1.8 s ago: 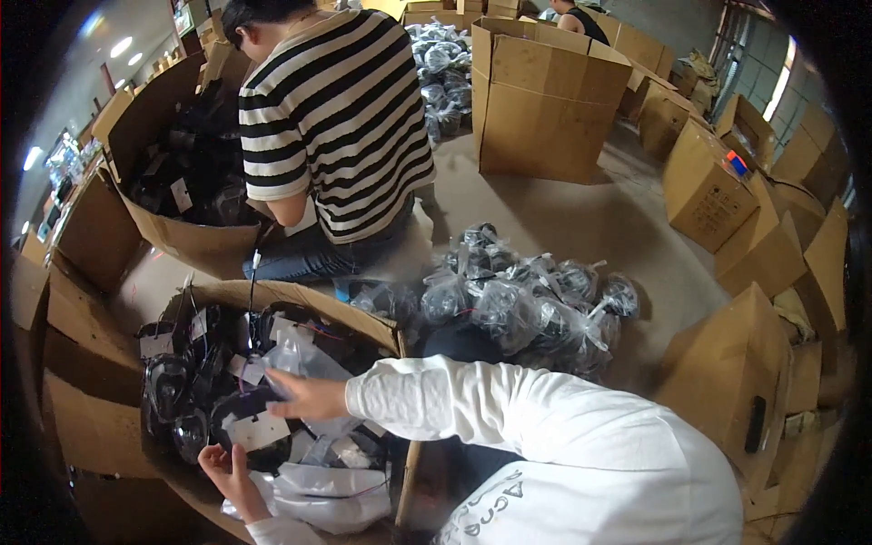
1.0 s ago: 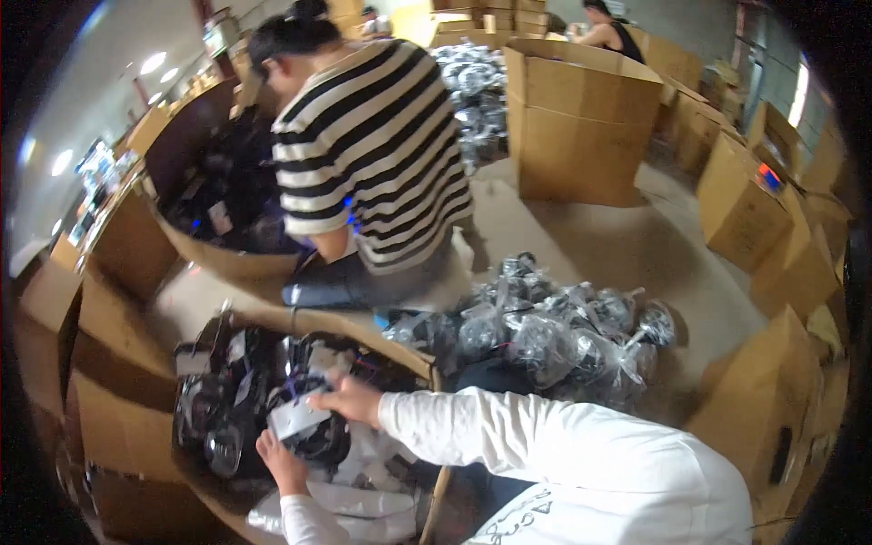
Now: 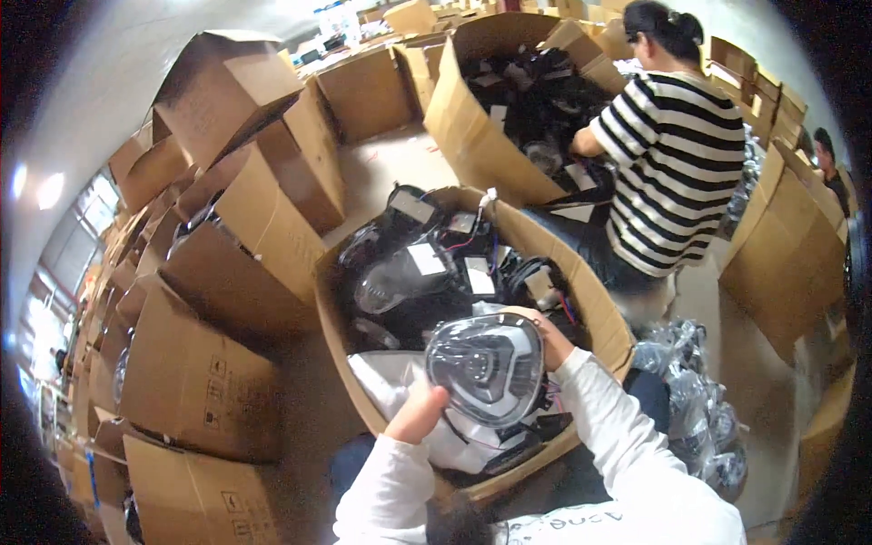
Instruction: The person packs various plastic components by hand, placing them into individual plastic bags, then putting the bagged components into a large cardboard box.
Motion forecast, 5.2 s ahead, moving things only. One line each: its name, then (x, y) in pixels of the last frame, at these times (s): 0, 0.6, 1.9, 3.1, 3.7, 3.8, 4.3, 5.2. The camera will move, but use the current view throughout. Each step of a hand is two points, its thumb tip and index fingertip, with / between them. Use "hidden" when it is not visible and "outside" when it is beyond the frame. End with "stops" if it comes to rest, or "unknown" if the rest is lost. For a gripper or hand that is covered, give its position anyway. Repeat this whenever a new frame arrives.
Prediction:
black headlight with clear lens: (485, 368) (499, 440) (523, 420) (530, 413) (549, 396) (558, 389) (710, 270) (675, 353)
clear plastic bag: (522, 307) (525, 240) (532, 391) (543, 406) (566, 387) (575, 378) (705, 279) (679, 353)
left hand: (449, 376)/(463, 359) (446, 422)/(517, 393) (508, 419)/(512, 407) (504, 418)/(517, 403) (559, 474)/(550, 469) (547, 451)/(546, 445) (526, 413)/(531, 393) (428, 379)/(420, 365)
right hand: (510, 331)/(497, 326) (554, 297)/(518, 298) (514, 433)/(477, 357) (518, 413)/(506, 404) (535, 366)/(535, 361) (540, 343)/(538, 339) (665, 302)/(660, 292) (626, 333)/(622, 331)

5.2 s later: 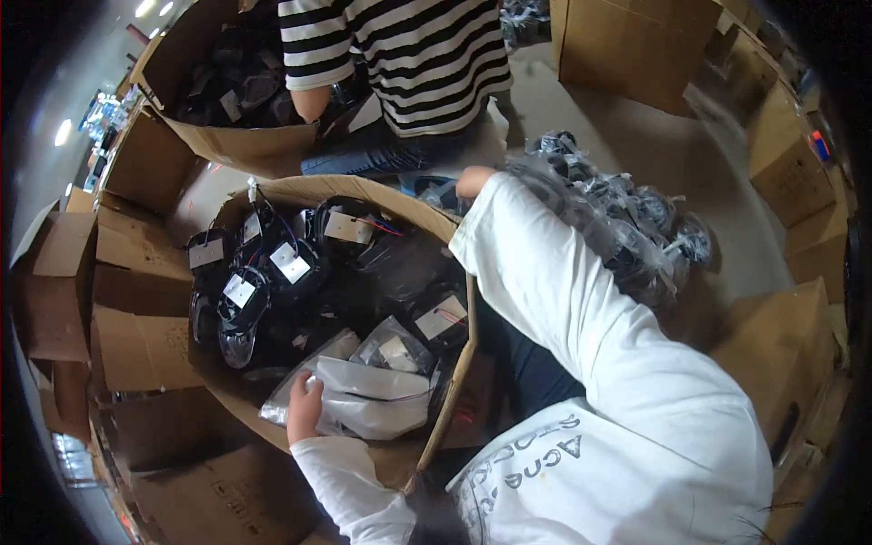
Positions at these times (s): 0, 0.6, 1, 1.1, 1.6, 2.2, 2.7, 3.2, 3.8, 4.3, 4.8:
clear plastic bag: hidden (374, 391) (352, 373) (331, 365) (333, 394) (312, 411) (300, 304) (312, 308) (320, 310) (306, 322) (314, 329)
left hand: (322, 379)/(311, 370) (341, 384)/(325, 371) (297, 356)/(293, 353) (273, 365)/(265, 355) (279, 388)/(271, 393) (213, 435)/(247, 435) (238, 410)/(268, 400) (313, 382)/(333, 370) (311, 375)/(325, 357) (326, 359)/(330, 362) (300, 384)/(299, 393)
right hand: (470, 198)/(468, 198) (576, 150)/(577, 147) (562, 159)/(562, 147) (539, 188)/(536, 174) (453, 229)/(451, 223) (359, 408)/(334, 385) (326, 296)/(335, 292) (334, 265)/(318, 280) (356, 273)/(348, 284) (329, 315)/(353, 307) (361, 296)/(377, 286)

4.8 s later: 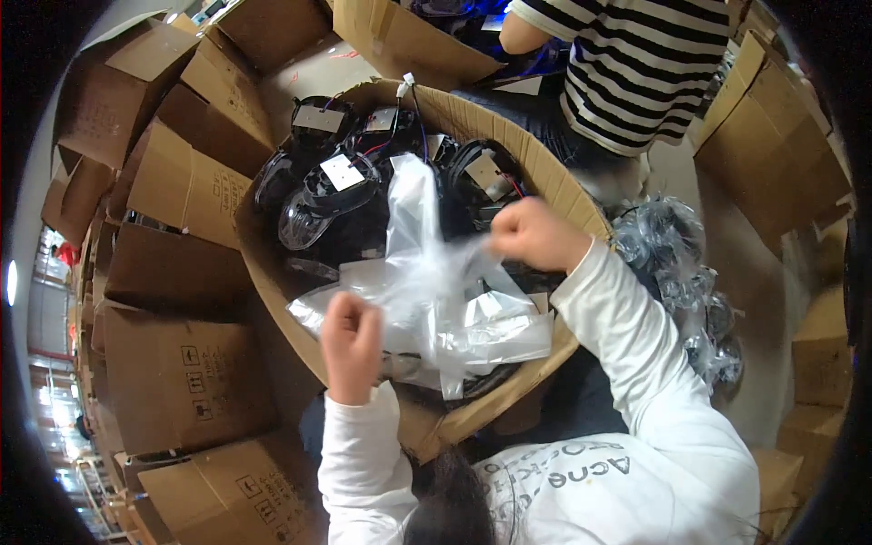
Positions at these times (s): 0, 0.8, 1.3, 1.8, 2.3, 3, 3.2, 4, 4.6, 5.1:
black headlight with clear lens: (341, 180) (337, 181) (351, 195) (423, 305) (298, 187) (298, 161) (271, 204) (438, 312) (446, 332) (458, 325)
clear plastic bag: (422, 259) (491, 142) (482, 146) (610, 92) (606, 143) (585, 140) (583, 142) (456, 263) (449, 322) (464, 326)
left hand: (374, 310)/(368, 320) (329, 230)/(326, 189) (329, 216)/(342, 212) (372, 329)/(374, 295) (277, 224)/(292, 200) (292, 180)/(290, 188) (274, 231)/(252, 240) (381, 314)/(419, 286) (436, 338)/(452, 304) (455, 337)/(460, 319)
right hand: (489, 252)/(507, 250) (553, 145)/(552, 108) (522, 172)/(514, 145) (559, 159)/(587, 105) (521, 179)/(537, 128) (498, 189)/(506, 145) (498, 194)/(503, 150) (657, 307)/(600, 360) (491, 357)/(438, 232) (480, 318)/(419, 272)

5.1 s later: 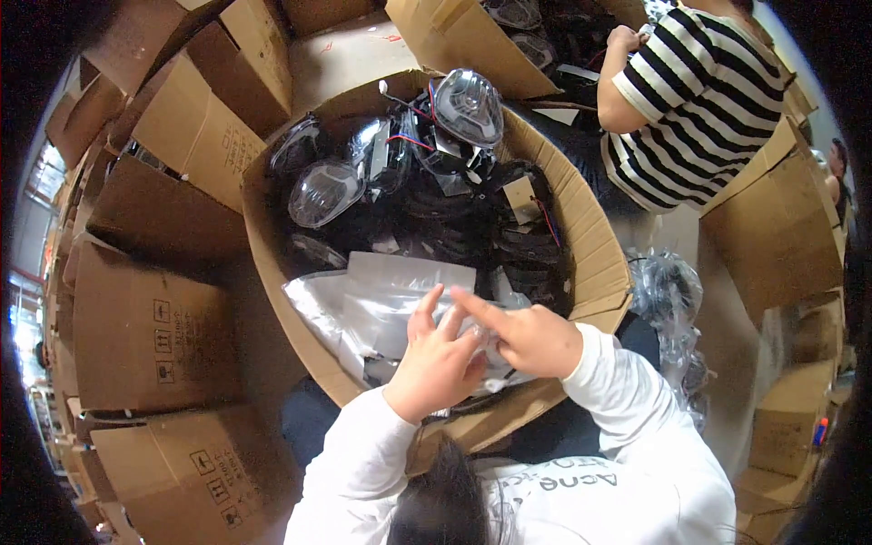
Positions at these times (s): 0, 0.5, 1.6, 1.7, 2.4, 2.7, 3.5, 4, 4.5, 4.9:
black headlight with clear lens: (488, 347) (500, 292) (503, 320) (524, 306) (656, 287) stops
clear plastic bag: (488, 347) (503, 295) (508, 319) (529, 305) (656, 287) stops
clear plastic bag: hidden hidden hidden hidden (418, 318) (411, 323) (418, 215) (464, 247) (481, 277) (508, 281)
left hand: (475, 357)/(485, 341) (510, 428)/(491, 414) (528, 403)/(532, 370) (523, 391)/(528, 352) (485, 371)/(485, 342) (406, 319)/(389, 295) (364, 259)/(382, 247) (420, 258)/(435, 243) (441, 281)/(449, 262) (467, 301)/(463, 276)
right hand: (505, 342)/(459, 287) (532, 239)/(538, 226) (588, 233)/(570, 253) (619, 219)/(591, 237) (664, 309)/(665, 295) (634, 253)/(632, 233) (498, 306)/(488, 283) (482, 278)/(487, 290) (491, 274)/(488, 275) (498, 266)/(498, 275)

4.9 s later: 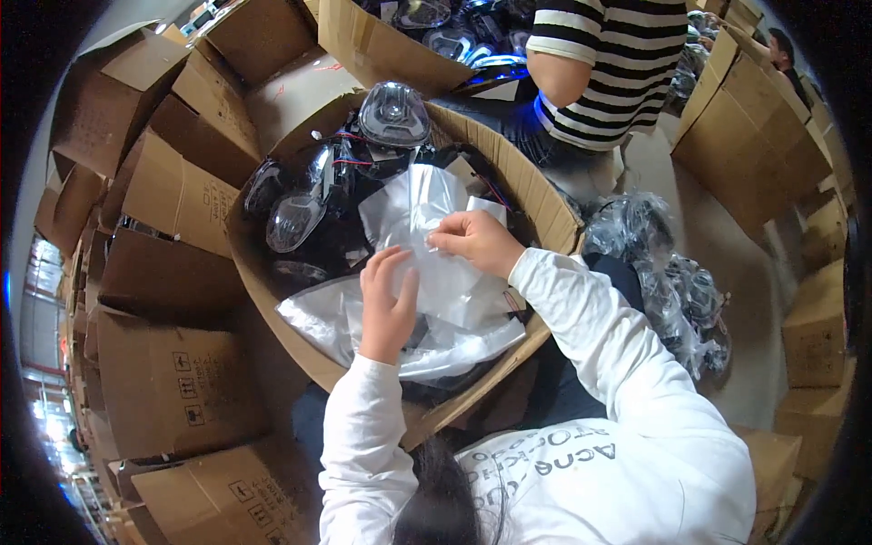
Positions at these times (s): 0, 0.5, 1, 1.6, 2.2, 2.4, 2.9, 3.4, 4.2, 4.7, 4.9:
black headlight with clear lens: (394, 116) (394, 116) (394, 116) (394, 116) (334, 190) (319, 224) (314, 278) (291, 274) (355, 269) (365, 287) (371, 281)
clear plastic bag: (433, 245) (433, 241) (451, 242) (460, 211) (483, 250) (470, 268) (438, 264) (441, 266) (459, 306) (469, 314) (469, 301)
left hand: (414, 275)/(407, 255) (364, 263)/(365, 264) (372, 266)/(378, 268) (334, 157)/(333, 156) (307, 201)/(292, 199) (300, 246)/(284, 247) (309, 325)/(281, 314) (279, 285)/(269, 274) (292, 295)/(278, 283) (284, 307)/(284, 279) (291, 306)/(319, 275)
right hand: (433, 238)/(438, 247) (483, 183)/(494, 190) (457, 222)/(446, 197) (480, 179)/(481, 181) (467, 193)/(461, 189) (469, 200)/(444, 186) (377, 314)/(366, 262) (393, 264)/(395, 271) (418, 239)/(398, 233) (405, 260)/(388, 252) (413, 240)/(393, 243)

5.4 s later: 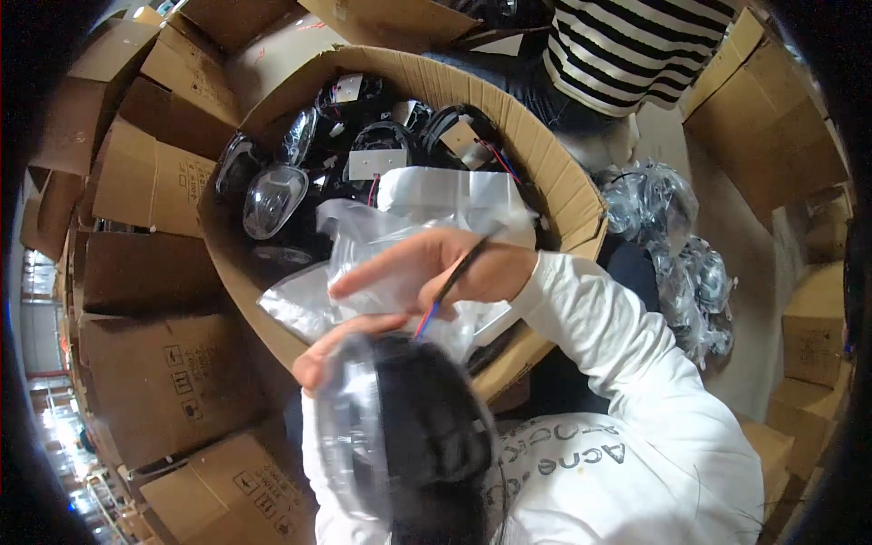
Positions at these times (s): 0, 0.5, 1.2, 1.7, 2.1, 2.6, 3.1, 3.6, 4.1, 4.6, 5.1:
black headlight with clear lens: (406, 429) (367, 274) (441, 354) (459, 280) (454, 324) (475, 267) (740, 218) (653, 203) stops
clear plastic bag: (388, 259) (372, 218) (437, 342) (455, 276) (449, 325) (466, 256) (722, 222) (653, 203) stops
clear plastic bag: (456, 204) (456, 204) (456, 204) (456, 204) (456, 204) (456, 204) (456, 204) (470, 245) (449, 247) (299, 288) (318, 230)
left hand: (305, 377)/(387, 319) (298, 284)/(315, 262) (429, 350)/(433, 322) (390, 346)/(366, 295) (424, 332)/(423, 296) (484, 351)/(497, 335) (499, 369)/(513, 352) (410, 284)/(390, 255) (385, 269)/(379, 285) (208, 345)/(221, 319) (232, 293)/(236, 268)
right hand: (413, 321)/(345, 287) (532, 275)/(507, 279) (456, 337)/(364, 291) (435, 221)/(433, 233) (440, 333)/(422, 323) (475, 180)/(465, 180) (644, 229)/(640, 213) (592, 200)/(584, 191) (607, 202)/(598, 179) (428, 302)/(436, 276) (412, 221)/(434, 242)

